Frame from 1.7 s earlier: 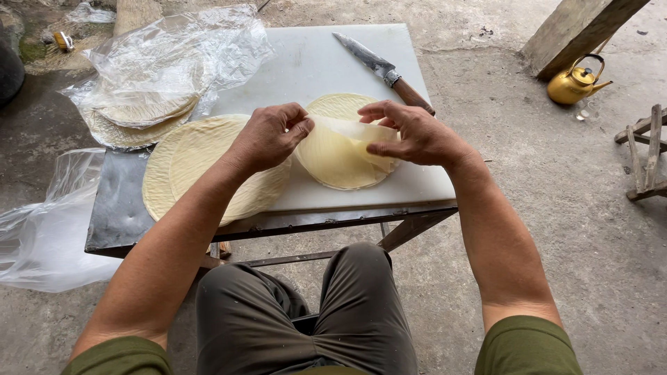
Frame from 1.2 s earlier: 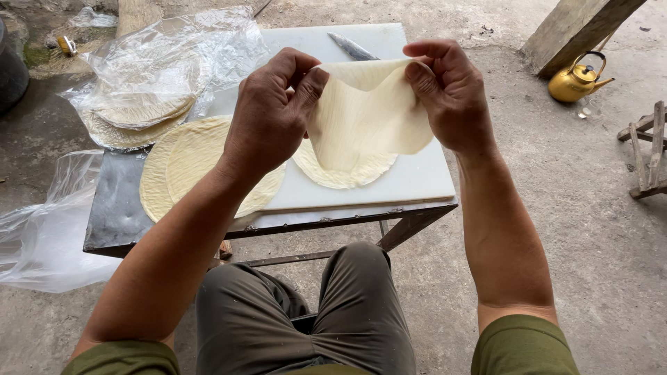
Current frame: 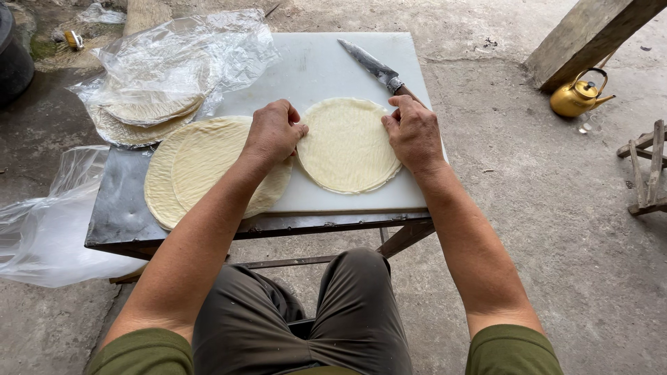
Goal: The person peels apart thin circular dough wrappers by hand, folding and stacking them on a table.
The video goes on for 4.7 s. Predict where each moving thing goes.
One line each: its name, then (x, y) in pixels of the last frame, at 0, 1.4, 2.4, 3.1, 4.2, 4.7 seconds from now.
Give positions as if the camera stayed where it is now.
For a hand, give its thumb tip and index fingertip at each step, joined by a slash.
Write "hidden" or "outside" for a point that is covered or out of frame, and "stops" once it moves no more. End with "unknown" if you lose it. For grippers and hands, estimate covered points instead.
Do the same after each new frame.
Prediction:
thin round dough wrapper: (348, 145) (334, 167) stops
thin round dough wrapper: hidden (211, 213) (234, 359) (232, 359) outside outside
thin round dough wrapper: (219, 165) (180, 232) outside outside outside outside
left hand: (306, 127)/(296, 123) (181, 194)/(156, 160) (202, 353)/(185, 304) (198, 349)/(221, 303) (229, 329)/(257, 329) (238, 359)/(257, 346)
right hand: (384, 117)/(392, 103) (205, 309)/(228, 261) (249, 319)/(233, 314) (238, 344)/(234, 319) (254, 339)/(241, 348) (255, 356)/(242, 371)

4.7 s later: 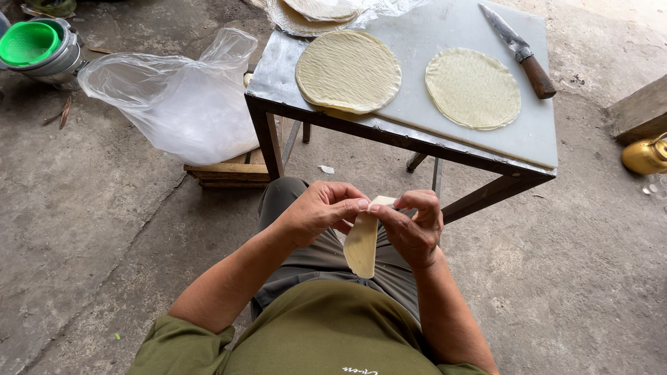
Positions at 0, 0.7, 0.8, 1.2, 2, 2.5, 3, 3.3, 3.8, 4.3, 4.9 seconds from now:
thin round dough wrapper: (363, 237) (366, 213) (364, 209) (365, 199) (376, 214) (372, 209) (367, 222) (371, 223) (377, 207) (368, 204) (374, 189)
thin round dough wrapper: (361, 237) (363, 213) (362, 209) (363, 199) (374, 214) (370, 209) (365, 222) (366, 222) (374, 206) (361, 203) (368, 189)
left hand: (362, 204)/(369, 207) (355, 191)/(365, 193) (353, 191)/(362, 191) (354, 189)/(362, 190) (369, 206)/(371, 188) (375, 214)/(379, 202) (372, 209)/(375, 206) (369, 208)/(370, 211) (371, 217)/(367, 213) (361, 201)/(362, 193) (369, 177)/(367, 174)
right hand: (371, 210)/(372, 207) (370, 200)/(374, 193) (367, 200)/(372, 192) (362, 212)/(370, 197) (391, 200)/(380, 196) (387, 209)/(378, 202) (375, 218)/(372, 213) (380, 217)/(377, 215) (381, 202)/(376, 200) (370, 207)/(363, 202) (383, 185)/(375, 182)

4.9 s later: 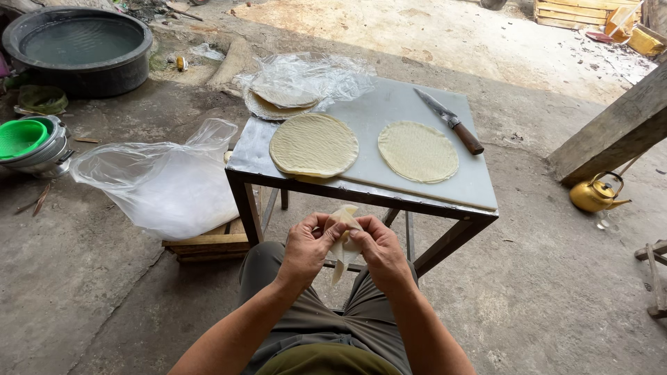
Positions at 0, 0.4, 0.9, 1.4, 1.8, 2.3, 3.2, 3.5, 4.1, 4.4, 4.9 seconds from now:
thin round dough wrapper: (347, 237) (351, 232) (362, 223) (357, 240) (370, 231) (367, 247) (370, 242) (371, 249) (375, 243) (382, 241) (386, 232)
thin round dough wrapper: (342, 237) (348, 231) (355, 222) (354, 240) (350, 232) (354, 246) (340, 241) (349, 250) (347, 243) (347, 242) (298, 217)
left hand: (341, 226)/(340, 225) (350, 221)/(344, 224) (337, 202)/(342, 200) (360, 214)/(360, 210) (351, 207)/(355, 209) (361, 212)/(360, 215) (343, 206)/(346, 209) (361, 220)/(358, 223) (355, 218)/(350, 216) (344, 206)/(340, 218) (255, 189)/(260, 200)
right hand: (355, 233)/(348, 231) (358, 224)/(350, 219) (369, 211)/(358, 210) (357, 223)/(361, 218) (378, 218)/(377, 208) (377, 218)/(374, 215) (384, 218)/(377, 219) (375, 227)/(372, 220) (385, 221)/(374, 227) (400, 215)/(388, 222) (434, 223)/(420, 223)

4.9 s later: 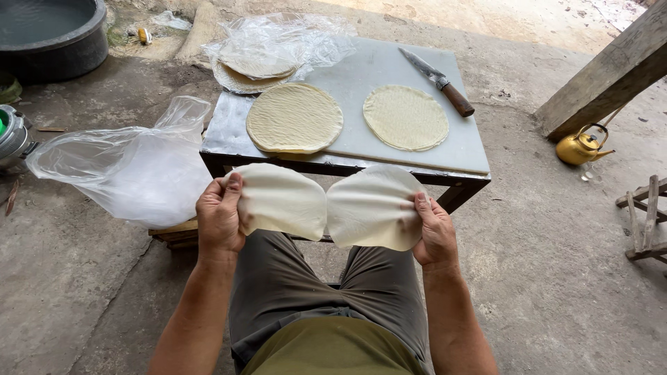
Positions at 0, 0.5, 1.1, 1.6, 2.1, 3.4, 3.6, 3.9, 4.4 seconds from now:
thin round dough wrapper: (375, 207) (470, 100) (394, 113) (399, 117) (402, 116) (415, 108) (415, 108) hidden hidden
thin round dough wrapper: (281, 200) (204, 233) (208, 229) (221, 229) (228, 227) (338, 197) (353, 182) (419, 132) (415, 109)
left hand: (232, 175)/(238, 185) (182, 197)/(188, 205) (184, 200)/(189, 210) (196, 199)/(202, 209) (202, 202)/(208, 212) (314, 158)/(320, 167) (330, 152)/(336, 160) (385, 103)/(385, 114) (381, 95)/(375, 100)
right hand: (424, 194)/(410, 195) (468, 64)/(463, 74) (418, 109)/(422, 111) (434, 112)/(438, 112) (439, 108)/(442, 110) (361, 184)/(349, 171) (386, 163)/(378, 163) (435, 97)/(431, 98) (439, 98)/(442, 87)

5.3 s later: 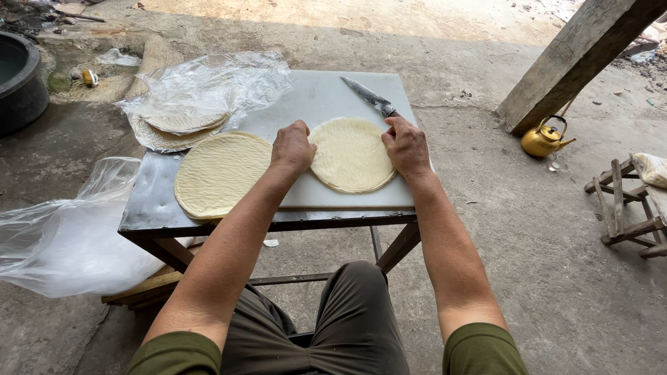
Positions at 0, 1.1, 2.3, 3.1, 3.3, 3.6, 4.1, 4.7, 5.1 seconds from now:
thin round dough wrapper: (351, 154) (341, 164) stops
stack of round dough wrappers: (224, 175) (221, 177) (197, 325) (233, 319) (229, 321) (220, 322) (227, 317) (240, 317) (252, 350)
left hand: (316, 147)/(307, 136) (213, 166)/(174, 149) (189, 329)/(238, 294) (192, 323)/(233, 291) (203, 328)/(237, 287) (226, 329)/(222, 288) (238, 333)/(223, 291) (251, 333)/(239, 292) (259, 327)/(227, 286)
right hand: (384, 135)/(388, 122) (273, 219)/(274, 197) (210, 355)/(214, 304) (280, 296)/(266, 285) (247, 328)/(244, 294) (244, 330)/(237, 301) (262, 317)/(245, 307) (267, 309)/(255, 310) (277, 320)/(278, 317)

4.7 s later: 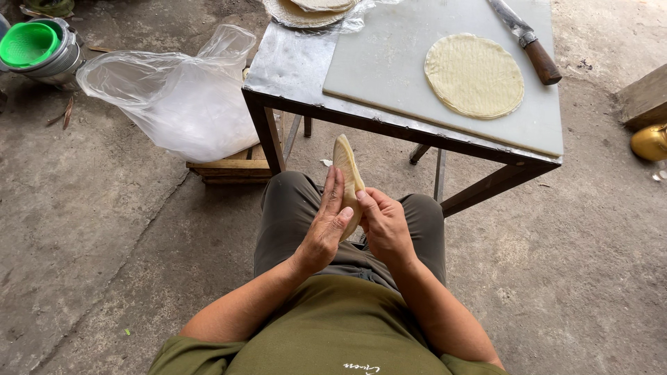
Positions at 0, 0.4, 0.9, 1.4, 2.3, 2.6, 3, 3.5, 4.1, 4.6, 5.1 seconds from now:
stack of round dough wrappers: (348, 186) (358, 214) (359, 218) (354, 192) (351, 187) (357, 185) (344, 189) (360, 186) (361, 191) (360, 199) (361, 189)
left hand: (344, 209)/(338, 171) (358, 203)/(342, 156) (368, 204)/(372, 206) (363, 203)/(367, 195) (361, 205)/(351, 208) (359, 206)/(351, 205) (353, 197)/(350, 180) (355, 202)/(361, 191) (344, 185)/(351, 186) (345, 189)/(351, 186) (352, 170)/(365, 165)
right hand: (362, 194)/(347, 193) (370, 206)/(367, 206) (376, 199)/(383, 196) (363, 203)/(371, 187) (358, 204)/(364, 188) (365, 194)/(366, 187) (365, 194)/(370, 191) (361, 193)/(364, 178) (391, 184)/(390, 176) (382, 181)/(382, 177) (376, 168)/(381, 161)

